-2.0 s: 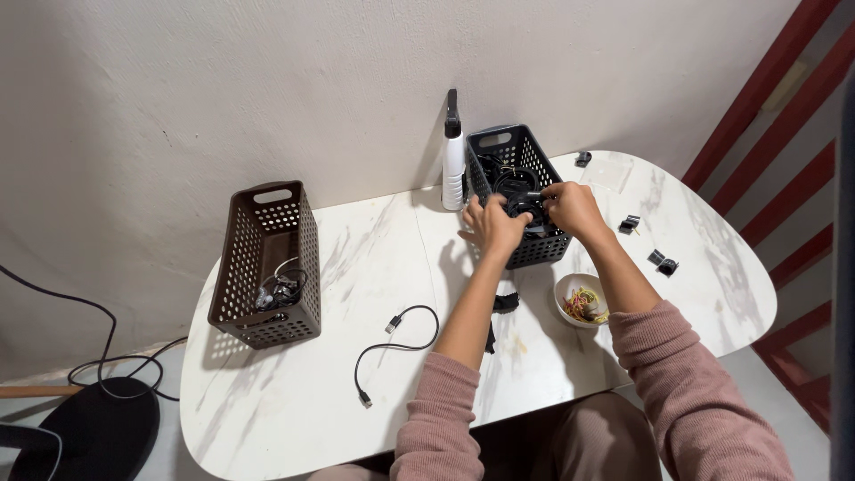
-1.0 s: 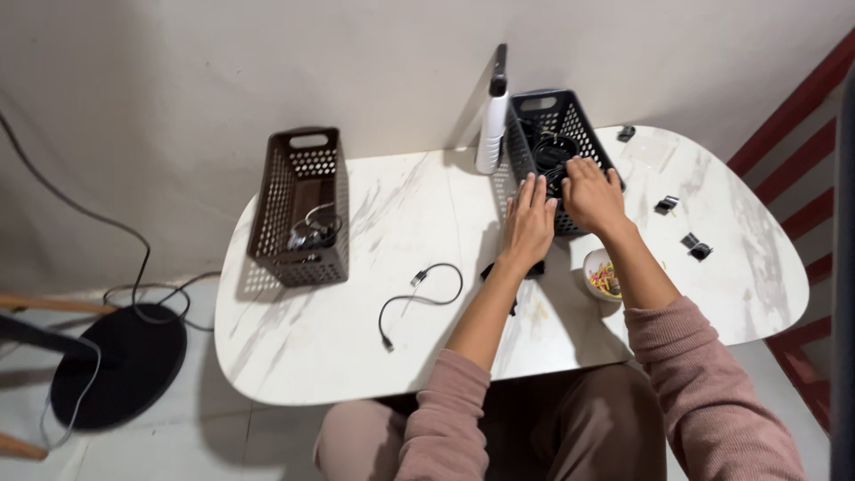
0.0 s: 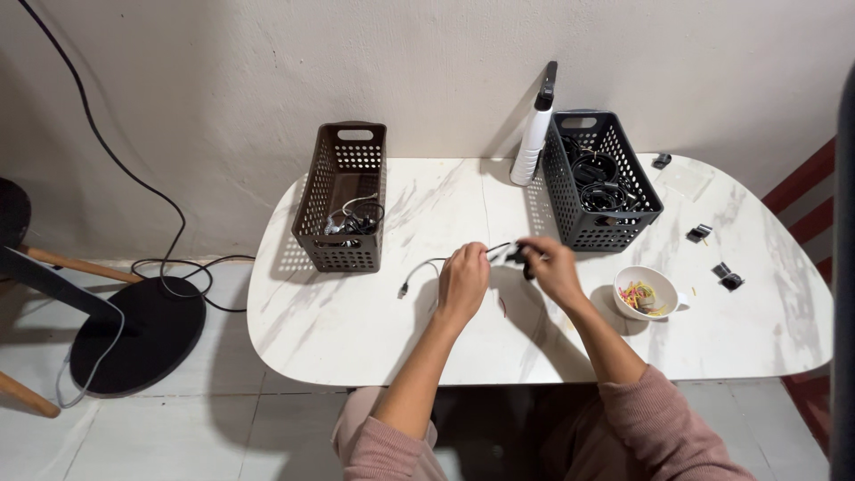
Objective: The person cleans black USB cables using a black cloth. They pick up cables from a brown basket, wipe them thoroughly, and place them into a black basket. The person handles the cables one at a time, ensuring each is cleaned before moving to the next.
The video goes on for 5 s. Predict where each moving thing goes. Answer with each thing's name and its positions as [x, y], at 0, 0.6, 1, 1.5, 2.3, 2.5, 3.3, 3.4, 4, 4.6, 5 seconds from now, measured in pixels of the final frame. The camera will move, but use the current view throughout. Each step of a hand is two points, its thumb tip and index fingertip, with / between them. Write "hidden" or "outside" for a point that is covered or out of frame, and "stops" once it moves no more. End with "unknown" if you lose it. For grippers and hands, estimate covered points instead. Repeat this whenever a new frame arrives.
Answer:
short black USB cable: [452, 258] [503, 246] [498, 244] [493, 225] [531, 211] [538, 216] [449, 278] [513, 296] [520, 314] [522, 317] [525, 319]
black cloth: [522, 261] [529, 250] [504, 274] [516, 274] [533, 266] [522, 269] [512, 270] [512, 272] [514, 255] [513, 261] [524, 254]
left hand: [484, 259]/[483, 253] [479, 247]/[484, 241] [484, 247]/[489, 241] [479, 244]/[475, 238] [511, 265]/[509, 250] [496, 258]/[495, 248] [509, 268]/[514, 242] [510, 271]/[518, 248] [507, 263]/[516, 258] [510, 270]/[517, 257] [513, 270]/[519, 261]
right hand: [525, 253]/[519, 243] [541, 236]/[533, 224] [512, 258]/[503, 250] [524, 252]/[513, 254] [539, 245]/[528, 242] [534, 250]/[522, 243] [524, 266]/[520, 254] [522, 260]/[515, 250] [526, 261]/[518, 249] [525, 266]/[517, 254] [537, 248]/[532, 236]

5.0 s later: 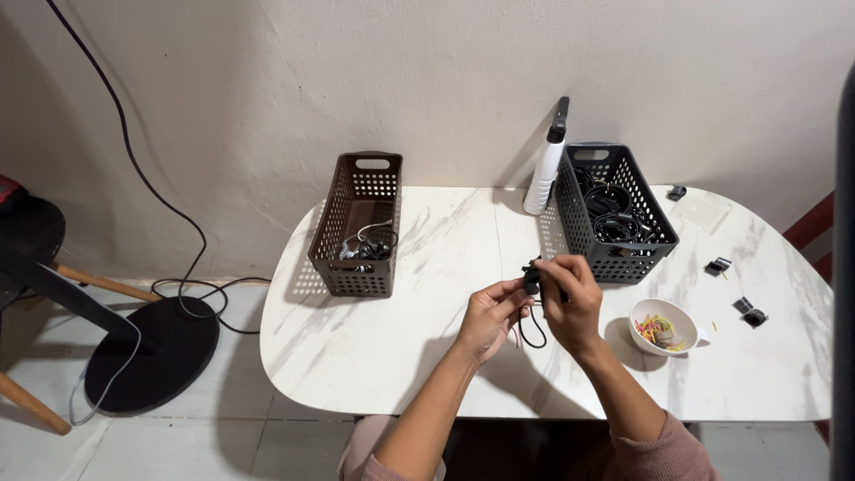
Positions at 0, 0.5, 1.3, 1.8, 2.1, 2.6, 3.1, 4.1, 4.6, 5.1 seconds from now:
short black USB cable: [533, 345] [536, 337] [460, 274] [524, 234] [519, 222] [521, 222] [519, 220] [512, 194] [519, 203] [521, 178]
black cloth: [533, 278] [526, 275] [549, 216] [544, 226] [545, 243] [545, 240] [546, 236] [538, 203] [535, 198] [534, 205]
left hand: [522, 294]/[528, 285] [523, 292]/[526, 279] [539, 235]/[541, 217] [538, 237]/[544, 223] [529, 225]/[537, 200] [529, 223]/[536, 200] [530, 222]/[538, 203] [525, 199]/[530, 188] [530, 212]/[533, 204] [527, 188]/[522, 169]
right hand: [546, 273]/[540, 261] [543, 276]/[537, 268] [560, 212]/[556, 199] [555, 219]/[550, 207] [542, 223]/[539, 210] [540, 219]/[537, 205] [540, 219]/[536, 207] [534, 191]/[528, 180] [544, 188]/[540, 175] [538, 197]/[525, 195]

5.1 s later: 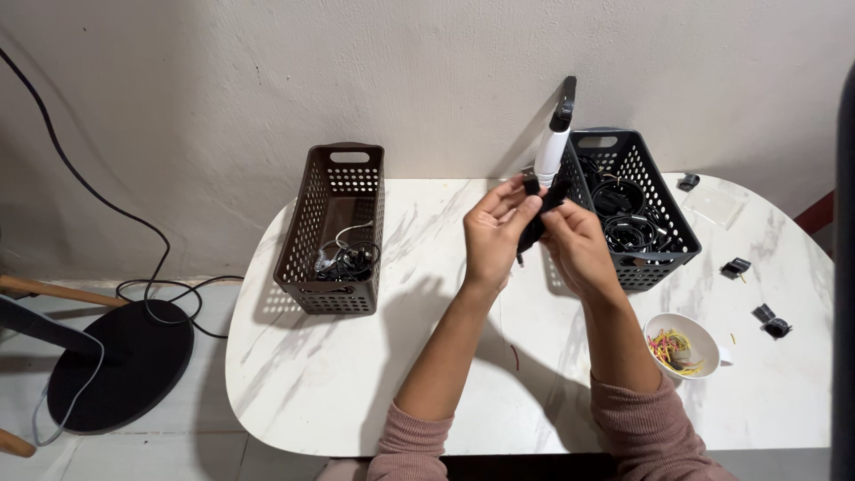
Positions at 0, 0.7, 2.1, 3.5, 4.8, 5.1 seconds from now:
short black USB cable: [526, 187] [532, 229] [508, 184] [522, 207] [500, 197] [494, 192]
black cloth: [541, 218] [533, 254] [538, 232] [539, 244] [570, 245] [566, 242]
left hand: [534, 200]/[527, 175] [532, 202]/[546, 205] [511, 193]/[527, 194] [520, 202]/[533, 203] [546, 215]/[549, 211] [537, 207]/[537, 203]
right hand: [546, 208]/[531, 206] [530, 260]/[519, 272] [541, 236]/[525, 242] [540, 253]/[531, 250] [578, 210]/[566, 206] [575, 213]/[560, 206]

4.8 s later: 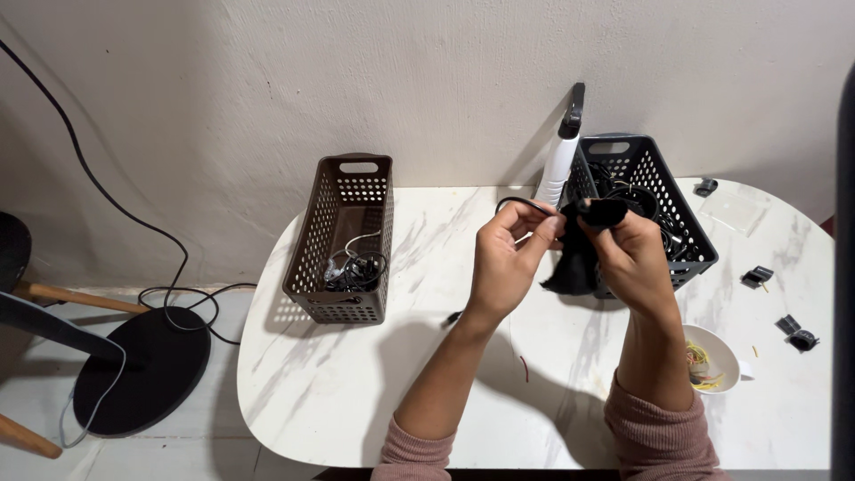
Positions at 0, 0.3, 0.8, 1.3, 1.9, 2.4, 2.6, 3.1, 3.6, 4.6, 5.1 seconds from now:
short black USB cable: [505, 202] [498, 197] [492, 197] [491, 199] [482, 199] [523, 246] [535, 258] [540, 224] [525, 258] [518, 266] [518, 281]
black cloth: [578, 250] [574, 248] [576, 234] [565, 248] [557, 248] [566, 240] [563, 256] [561, 229] [551, 256] [540, 229] [539, 249]
left hand: [552, 220]/[555, 216] [542, 212]/[543, 208] [546, 218]/[546, 213] [548, 219]/[546, 211] [537, 212]/[535, 205] [546, 239]/[549, 226] [542, 223]/[536, 210] [529, 202]/[535, 192] [532, 201]/[540, 197] [530, 200]/[532, 186] [537, 207]/[538, 203]
right hand: [586, 214]/[574, 210] [583, 218]/[568, 211] [595, 205]/[579, 198] [569, 221]/[560, 205] [560, 234]/[549, 216] [570, 226]/[556, 206] [561, 228]/[551, 212] [577, 192]/[578, 182] [545, 213]/[541, 193] [551, 212]/[550, 192] [544, 221]/[530, 212]

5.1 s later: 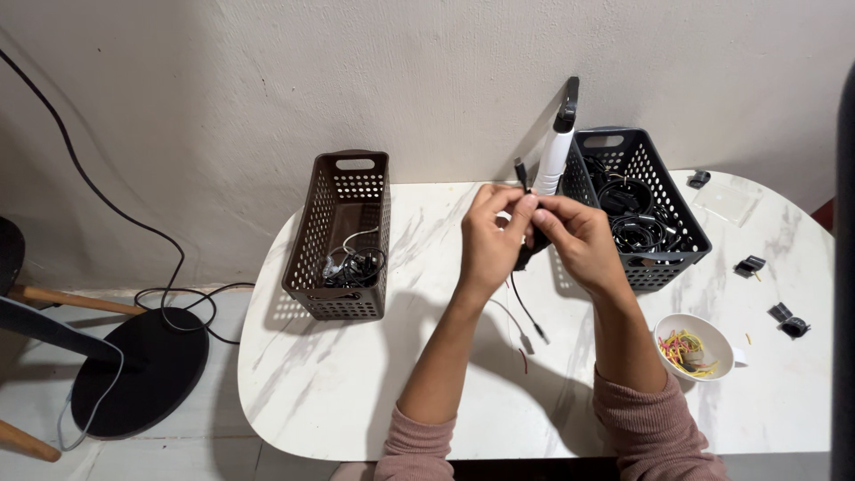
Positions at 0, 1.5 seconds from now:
short black USB cable: [513, 274] [500, 195]
black cloth: [533, 242] [561, 261]
left hand: [531, 200]/[532, 195] [509, 190]/[537, 195]
right hand: [538, 214]/[524, 205] [550, 212]/[545, 230]

